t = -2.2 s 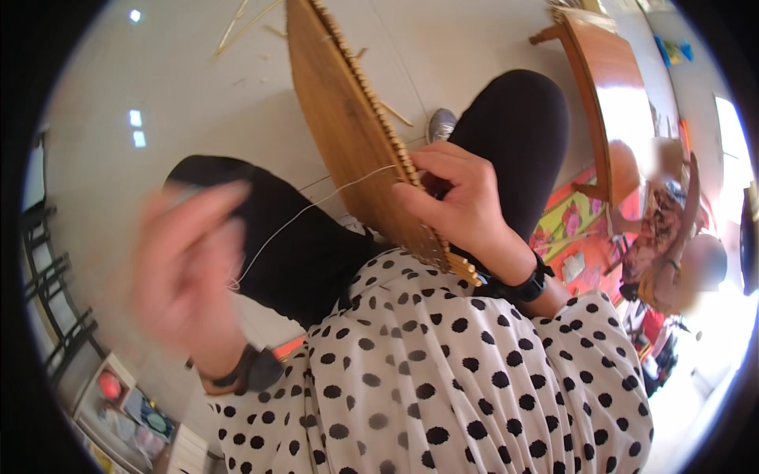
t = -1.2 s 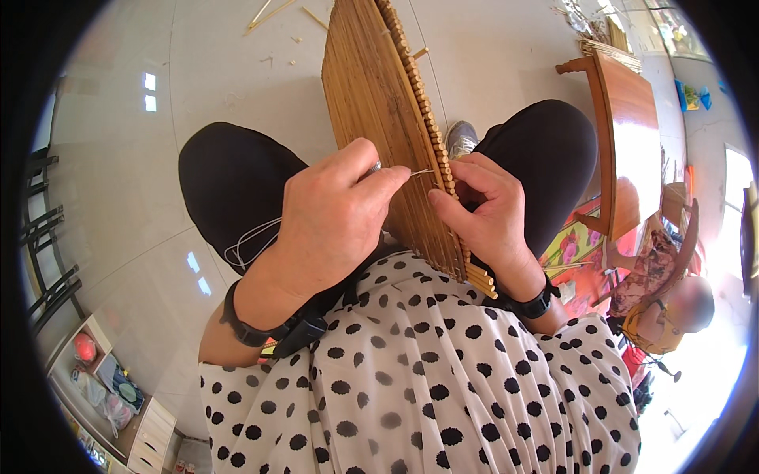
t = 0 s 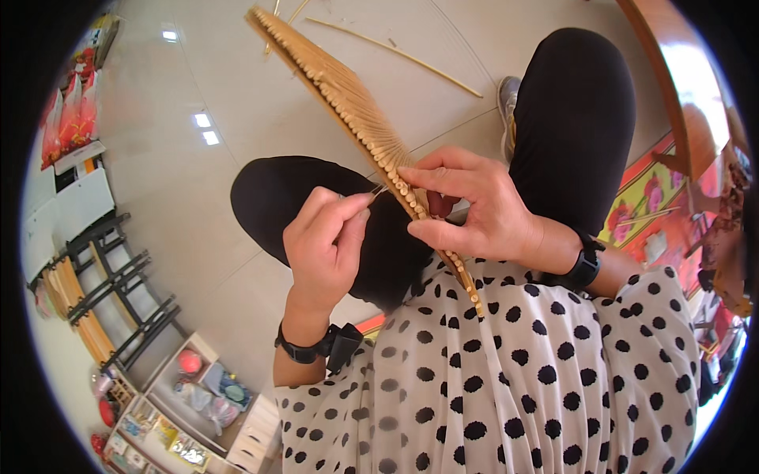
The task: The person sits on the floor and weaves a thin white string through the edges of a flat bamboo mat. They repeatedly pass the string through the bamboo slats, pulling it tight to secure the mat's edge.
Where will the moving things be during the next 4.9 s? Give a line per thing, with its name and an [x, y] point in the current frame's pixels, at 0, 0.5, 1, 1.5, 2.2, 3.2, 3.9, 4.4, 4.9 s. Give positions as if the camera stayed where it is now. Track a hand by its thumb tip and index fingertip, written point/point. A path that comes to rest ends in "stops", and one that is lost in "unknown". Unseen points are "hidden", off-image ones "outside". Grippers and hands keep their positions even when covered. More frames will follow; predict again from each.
flat bamboo mat: [362, 130] [358, 135] [371, 156] [351, 147] [348, 148] [353, 144] [334, 169] [333, 166] [356, 118]
thin white string: [375, 190] [365, 201] [388, 200] [362, 204] [355, 213] [359, 208] hidden hidden [328, 243]
metal sewing needle: [379, 192] [378, 201] [373, 214] [361, 218] [359, 222] [362, 215] hidden hidden hidden
left hand: [359, 211]/[366, 198] [361, 220]/[364, 209] [362, 232]/[362, 221] [339, 237]/[345, 227] [336, 239]/[342, 226] [342, 232]/[347, 219] [345, 245]/[341, 238] [348, 229]/[339, 226] [447, 250]/[393, 169]
right hand: [417, 228]/[405, 175] [413, 240]/[395, 187] [426, 228]/[408, 180] [413, 242]/[392, 192] [407, 251]/[385, 199] [409, 251]/[390, 200] [392, 274]/[369, 222] [396, 259]/[372, 209] [406, 146]/[400, 126]

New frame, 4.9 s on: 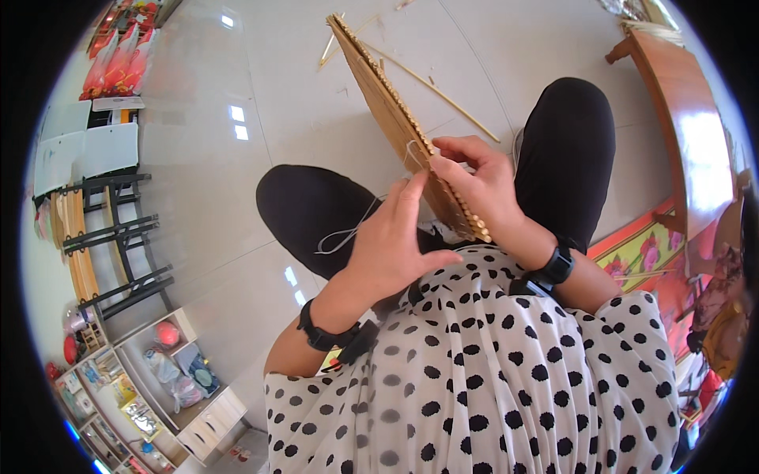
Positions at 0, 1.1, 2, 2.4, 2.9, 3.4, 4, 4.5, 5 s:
flat bamboo mat: [403, 130] [332, 134] [438, 119] [453, 112] [440, 124] [440, 132] [419, 115] [427, 116] [433, 123]
thin white string: [350, 233] [342, 37] [417, 50] [446, 58] [321, 112] [332, 142] [379, 103] [402, 95] [329, 117]
metal sewing needle: hidden [365, 104] [452, 64] hidden hidden hidden hidden [411, 86] [439, 93]
left hand: [453, 256]/[423, 176] [249, 72]/[245, 6] [451, 68]/[450, 59] [414, 56]/[414, 57] [157, 184]/[152, 172] [429, 102]/[421, 84] [355, 97]/[370, 86] [365, 81]/[380, 81] [420, 108]/[420, 98]
right hand: [437, 160]/[434, 146] [404, 83]/[407, 44] [463, 68]/[481, 86] [477, 65]/[490, 88] [467, 71]/[482, 87] [450, 82]/[466, 96] [424, 99]/[445, 110] [438, 89]/[456, 98] [452, 94]/[455, 85]

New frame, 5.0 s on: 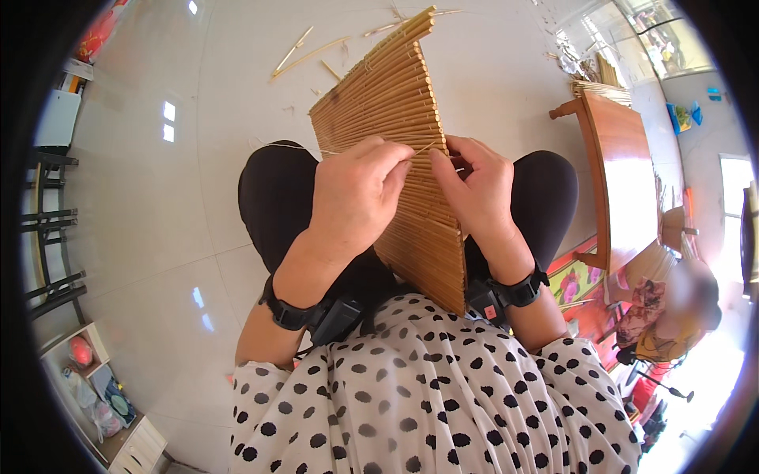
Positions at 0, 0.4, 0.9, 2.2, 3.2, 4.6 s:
flat bamboo mat: [406, 178] [411, 175] [408, 174] [368, 150] [351, 171] [350, 170]
thin white string: [291, 147] [294, 145] [290, 146] [280, 153] [289, 197] [243, 180]
metal sewing needle: [422, 149] [424, 146] [420, 145] [378, 167] [343, 220] hidden
left hand: [400, 162]/[405, 152] [405, 159]/[408, 153] [397, 155]/[402, 147] [362, 179]/[362, 177] [322, 233]/[334, 220] [320, 214]/[312, 192]
right hand: [434, 153]/[437, 142] [436, 151]/[440, 140] [433, 152]/[436, 141] [398, 168]/[417, 168] [377, 236]/[386, 203] [373, 217]/[374, 191]

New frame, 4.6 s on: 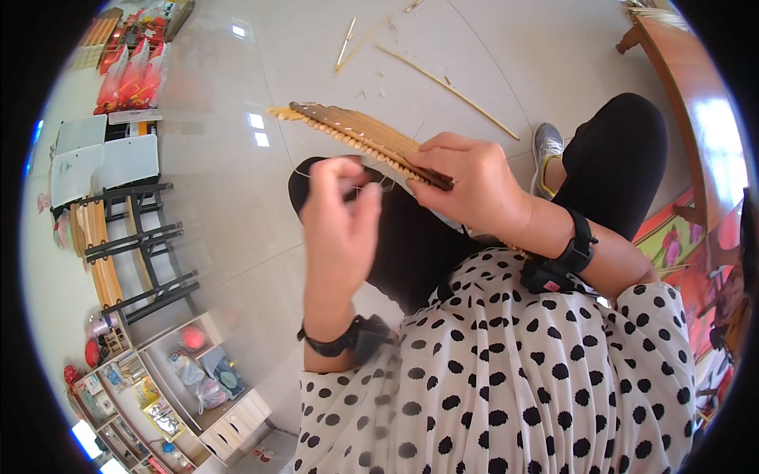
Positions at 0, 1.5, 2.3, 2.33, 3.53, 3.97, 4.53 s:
flat bamboo mat: [385, 145] [497, 118] [490, 125] [490, 125] [470, 151] [468, 138] [466, 135]
thin white string: [304, 173] hidden hidden hidden [362, 163] [486, 136] [478, 150]
metal sewing needle: hidden [509, 111] [513, 125] [507, 126] hidden [491, 141] [461, 106]
left hand: [369, 187]/[356, 170] [520, 197]/[513, 180] [505, 127]/[499, 125] [490, 123]/[484, 122] [170, 258]/[167, 249] [487, 151]/[483, 134] [464, 132]/[470, 148]
right hand: [417, 181]/[411, 158] [528, 137]/[545, 144] [516, 142]/[539, 159] [519, 139]/[542, 156] [501, 149]/[526, 160] [504, 154]/[532, 166] [497, 155]/[523, 162]

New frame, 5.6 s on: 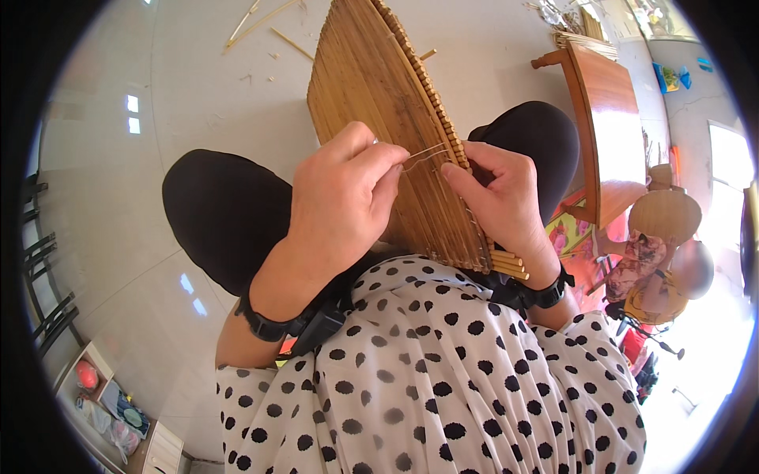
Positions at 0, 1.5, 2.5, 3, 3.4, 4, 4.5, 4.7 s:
flat bamboo mat: [397, 136] [383, 134] [406, 130] [401, 131] [405, 142] [382, 129] stops
thin white string: [425, 159] [397, 171] hidden hidden hidden [263, 247] stops
metal sewing needle: [425, 150] [400, 158] hidden hidden hidden [412, 161] stops
left hand: [390, 171]/[399, 161] [365, 175]/[372, 164] unknown
right hand: [449, 170]/[452, 164] [426, 177]/[430, 163] [413, 187]/[414, 164] [409, 190]/[410, 165] [413, 182]/[417, 157] [432, 184]/[432, 161] unknown

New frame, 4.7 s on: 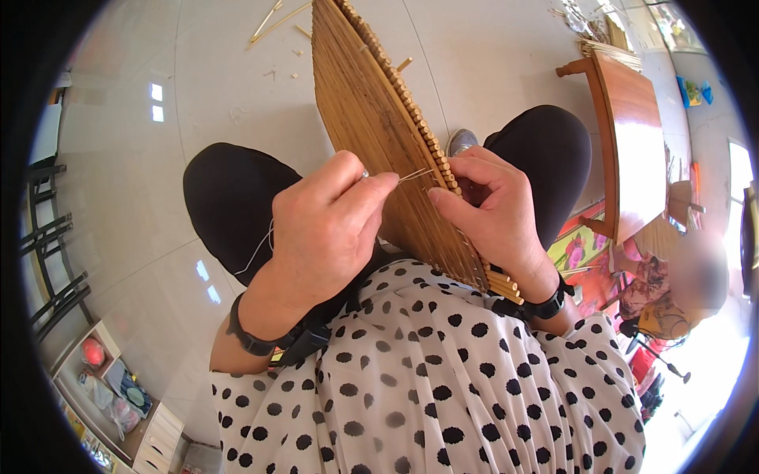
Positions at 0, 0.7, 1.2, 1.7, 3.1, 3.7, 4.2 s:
flat bamboo mat: [385, 136] [381, 139] [368, 146] [330, 141] [327, 152] [322, 160] [316, 169]
thin white string: [259, 249] [260, 248] [350, 222] [306, 258] [300, 255] [300, 237] [310, 273]
metal sewing needle: [413, 174] [407, 176] [368, 179] [306, 217] [308, 229] hidden hidden
left hand: [371, 192]/[390, 177] [373, 194]/[382, 183] [338, 197]/[343, 190] [286, 230]/[290, 219] [281, 251]/[287, 239] [290, 246]/[298, 236] [289, 249]/[289, 241]
right hand: [434, 195]/[436, 171] [430, 198]/[433, 177] [402, 212]/[395, 175] [358, 256]/[351, 203] [367, 270]/[355, 206] [365, 271]/[354, 211] [351, 285]/[334, 221]

